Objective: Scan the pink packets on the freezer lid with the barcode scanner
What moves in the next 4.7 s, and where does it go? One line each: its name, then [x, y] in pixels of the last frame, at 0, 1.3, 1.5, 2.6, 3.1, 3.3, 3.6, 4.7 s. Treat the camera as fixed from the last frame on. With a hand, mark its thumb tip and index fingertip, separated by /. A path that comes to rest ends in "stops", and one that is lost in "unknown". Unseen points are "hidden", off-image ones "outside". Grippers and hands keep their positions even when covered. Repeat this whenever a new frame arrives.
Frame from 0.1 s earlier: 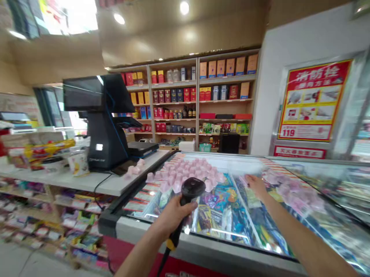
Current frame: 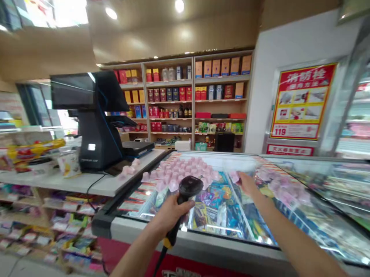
black barcode scanner: [184, 202] [194, 198] [194, 198] [194, 196] [186, 193] [188, 195] [194, 196] [190, 194]
pink jelly packet: hidden [286, 196] [281, 199] hidden [214, 186] hidden hidden hidden
left hand: [197, 201]/[190, 206] [207, 198]/[201, 203] [206, 199]/[200, 204] [206, 196]/[199, 201] [198, 193]/[191, 198] [198, 194]/[193, 199] [205, 196]/[200, 201] [200, 194]/[195, 199]
right hand: [237, 172]/[237, 176] [285, 194]/[287, 192] [283, 200]/[282, 197] unknown

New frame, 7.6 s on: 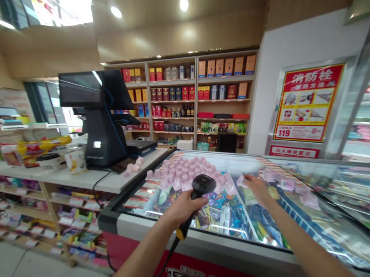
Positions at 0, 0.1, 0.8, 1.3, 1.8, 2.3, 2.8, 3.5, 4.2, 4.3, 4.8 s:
black barcode scanner: [197, 198] [194, 198] [179, 200] [179, 205] [174, 200] [186, 196] [205, 195] [202, 193] [209, 190] [210, 190] [205, 195]
pink jelly packet: [241, 181] [230, 180] [215, 184] [213, 181] [207, 189] hidden hidden hidden hidden hidden hidden
left hand: [209, 198]/[203, 202] [206, 199]/[200, 202] [191, 200]/[185, 206] [189, 207]/[184, 209] [184, 199]/[180, 204] [198, 196]/[192, 201] [216, 197]/[209, 203] [215, 195]/[207, 199] [220, 191]/[213, 196] [221, 191]/[214, 196] [215, 196]/[208, 201]
right hand: [245, 182]/[243, 177] [234, 182]/[230, 177] [219, 186]/[214, 179] [217, 184]/[214, 177] [210, 191]/[206, 186] [240, 182]/[238, 175] unknown

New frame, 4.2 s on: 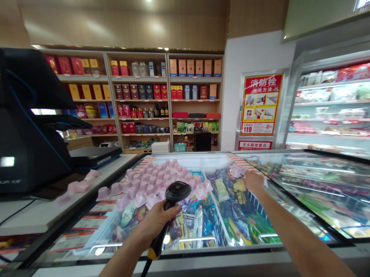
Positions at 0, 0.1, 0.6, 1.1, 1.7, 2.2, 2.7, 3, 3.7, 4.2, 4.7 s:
black barcode scanner: [171, 206] [171, 207] [162, 217] [170, 216] [165, 210] [173, 209] [170, 208] [164, 202] [166, 195] [158, 205] [155, 210]
pink jelly packet: hidden hidden [248, 177] [209, 175] [208, 178] [207, 173] [207, 170] [206, 173] hidden hidden hidden
pink jelly packet: hidden hidden hidden hidden hidden hidden hidden hidden [230, 171] [223, 173] [196, 172]
left hand: [183, 205]/[176, 212] [183, 206]/[176, 212] [174, 215]/[167, 222] [184, 217]/[176, 222] [179, 209]/[173, 214] [185, 208]/[180, 216] [183, 208]/[178, 221] [178, 201]/[174, 206] [176, 194]/[173, 202] [170, 203]/[167, 210] [169, 207]/[163, 213]
right hand: [243, 178]/[245, 175] [243, 179]/[245, 175] [249, 184]/[247, 180] [213, 170]/[211, 170] [211, 174]/[209, 171] [211, 167]/[209, 166] [211, 164]/[208, 164] [206, 170]/[204, 168] [231, 173]/[230, 170] [224, 170]/[225, 171] [202, 167]/[201, 167]

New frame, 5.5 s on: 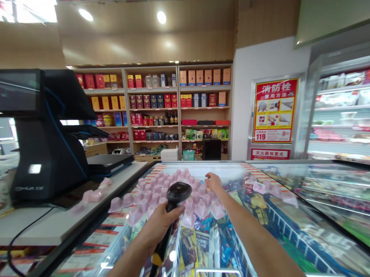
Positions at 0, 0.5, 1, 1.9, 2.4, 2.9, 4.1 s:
black barcode scanner: [173, 208] [175, 216] [176, 228] [163, 237] [184, 214] [181, 226] [164, 229]
pink jelly packet: hidden [251, 182] [232, 185] [205, 186] hidden hidden hidden
left hand: [185, 205]/[179, 212] [188, 213]/[181, 222] [191, 228]/[184, 236] [181, 235]/[171, 243] [198, 214]/[192, 225] [198, 226]/[190, 229] [181, 231]/[172, 236]
right hand: [206, 180]/[204, 178] [250, 184]/[253, 181] [234, 179]/[233, 181] [206, 184]/[207, 183] [260, 185]/[261, 180] unknown

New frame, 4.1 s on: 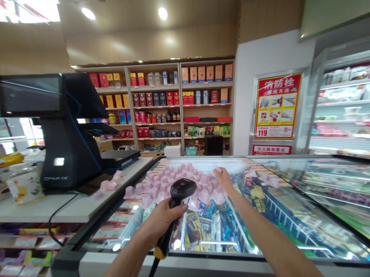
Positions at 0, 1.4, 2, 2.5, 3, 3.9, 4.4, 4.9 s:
black barcode scanner: [176, 204] [200, 200] [198, 201] [204, 194] [206, 194] [178, 220] [168, 229] [167, 242]
pink jelly packet: hidden [253, 173] [253, 173] [253, 173] [248, 173] [216, 182] [215, 188] [212, 191]
left hand: [189, 205]/[183, 209] [215, 202]/[207, 206] [211, 202]/[204, 206] [216, 196]/[209, 202] [217, 198]/[210, 202] [195, 223]/[188, 226] [186, 235]/[179, 238] [184, 245]/[176, 248]
right hand: [216, 171]/[217, 169] [230, 174]/[228, 173] [221, 180]/[221, 173] [255, 172]/[258, 166] [249, 175]/[247, 171] [220, 177]/[219, 175] [219, 183]/[218, 180] [216, 185]/[216, 181]

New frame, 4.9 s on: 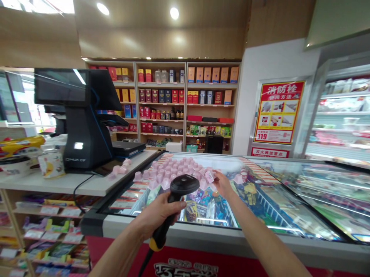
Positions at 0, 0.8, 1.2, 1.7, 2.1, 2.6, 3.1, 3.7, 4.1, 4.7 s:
black barcode scanner: [176, 200] [170, 200] [174, 197] [189, 195] [182, 201] [163, 196] [180, 185] [169, 192] [193, 185] [201, 187]
pink jelly packet: [209, 177] [204, 185] hidden hidden hidden hidden hidden hidden hidden hidden
pink jelly packet: [239, 178] [239, 178] [239, 178] [233, 173] [216, 174] [195, 184] hidden hidden hidden hidden
pink jelly packet: hidden hidden hidden hidden hidden hidden [217, 174] [218, 172] [224, 172] [236, 174]
left hand: [188, 202]/[182, 205] [184, 203]/[178, 206] [186, 199]/[179, 204] [199, 199]/[193, 201] [194, 204]/[188, 206] [176, 196]/[171, 199] [187, 185]/[185, 183] [174, 190]/[173, 198] [197, 184]/[195, 194] [206, 186]/[204, 195]
right hand: [214, 174]/[213, 171] [209, 186]/[206, 180] [219, 177]/[218, 172] [237, 171]/[235, 169] [219, 170]/[219, 168] [198, 187]/[195, 181] [198, 183]/[195, 179] [215, 173]/[218, 169] [227, 169]/[228, 170] [238, 172]/[238, 171]

